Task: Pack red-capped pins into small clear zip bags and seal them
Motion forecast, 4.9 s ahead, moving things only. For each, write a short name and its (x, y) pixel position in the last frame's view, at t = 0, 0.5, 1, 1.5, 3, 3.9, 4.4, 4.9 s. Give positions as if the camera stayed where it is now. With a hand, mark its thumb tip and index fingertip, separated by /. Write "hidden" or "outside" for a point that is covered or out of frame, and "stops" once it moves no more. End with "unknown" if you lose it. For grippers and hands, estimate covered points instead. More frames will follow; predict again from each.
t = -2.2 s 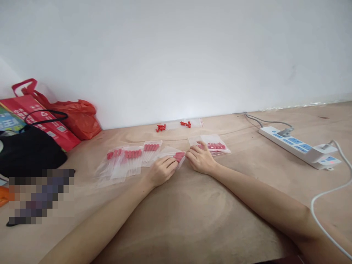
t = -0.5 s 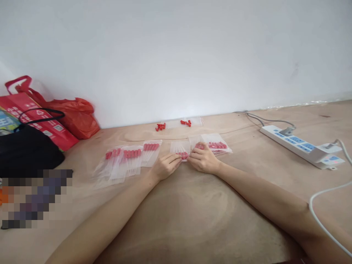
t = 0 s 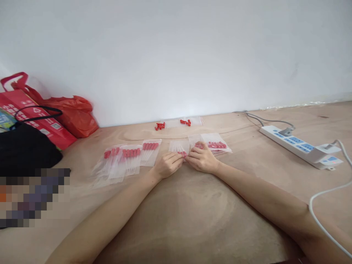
clear zip bag of red-capped pins: (179, 150) (180, 150) (181, 150) (180, 151) (182, 147) (190, 144) (192, 141) (192, 141)
clear zip bag of red-capped pins: (149, 152) (149, 152) (149, 152) (149, 152) (152, 147) (171, 155) (173, 158) (173, 150)
left hand: (183, 161)/(185, 161) (178, 161)/(178, 161) (173, 159)/(173, 158) (179, 161)/(181, 160) (157, 146)/(152, 147) (174, 163)/(177, 161) (168, 164)/(173, 166) (171, 165)/(174, 159)
right hand: (188, 158)/(188, 160) (192, 156)/(190, 159) (192, 156)/(190, 158) (187, 158)/(185, 160) (194, 151)/(189, 151) (194, 159)/(187, 152) (185, 155)/(183, 157) (188, 154)/(187, 156)

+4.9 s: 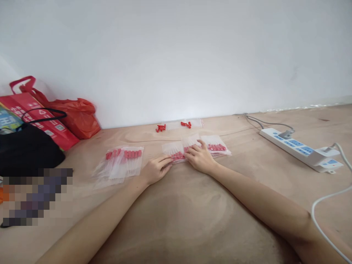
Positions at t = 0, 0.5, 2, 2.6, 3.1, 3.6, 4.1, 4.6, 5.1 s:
clear zip bag of red-capped pins: (132, 161) (132, 161) (132, 161) (132, 161) (132, 161) (132, 161) (131, 160) (126, 159) (165, 135)
left hand: (171, 166)/(174, 160) (169, 163)/(173, 162) (178, 162)/(179, 161) (164, 162)/(167, 161) (159, 158)/(163, 159) (153, 151)/(150, 147) (136, 154)/(125, 151) (134, 150)/(128, 147) (168, 136)/(166, 133)
right hand: (188, 156)/(187, 158) (187, 157)/(185, 159) (184, 159)/(183, 161) (184, 158)/(183, 160) (185, 158)/(186, 158) (206, 163)/(205, 165) stops

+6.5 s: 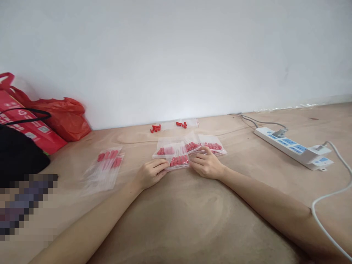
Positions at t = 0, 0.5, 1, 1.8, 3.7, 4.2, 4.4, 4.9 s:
clear zip bag of red-capped pins: (178, 156) (176, 156) (176, 153) (176, 154) (172, 145) stops
clear zip bag of red-capped pins: (103, 165) (103, 165) (103, 165) (103, 165) hidden hidden (124, 128) (180, 156)
left hand: (167, 169)/(170, 169) (166, 168)/(168, 169) (181, 164)/(183, 165) (169, 166)/(172, 166) unknown
right hand: (193, 163)/(194, 166) (191, 163)/(192, 167) (186, 163)/(187, 164) (189, 162)/(188, 165) (194, 164)/(191, 166) (193, 162)/(191, 163) (193, 161)/(191, 161) (193, 157)/(188, 152)

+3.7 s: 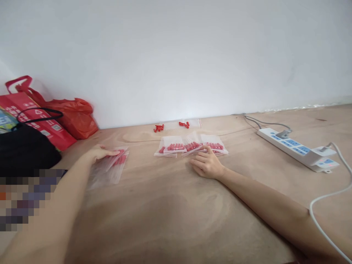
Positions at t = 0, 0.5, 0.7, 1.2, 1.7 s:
clear zip bag of red-capped pins: hidden hidden (128, 127) (181, 154) (179, 154)
right hand: (194, 163)/(192, 165) (194, 160)/(192, 161) (194, 159)/(192, 159) (194, 156)/(189, 151) (193, 162)/(190, 163)

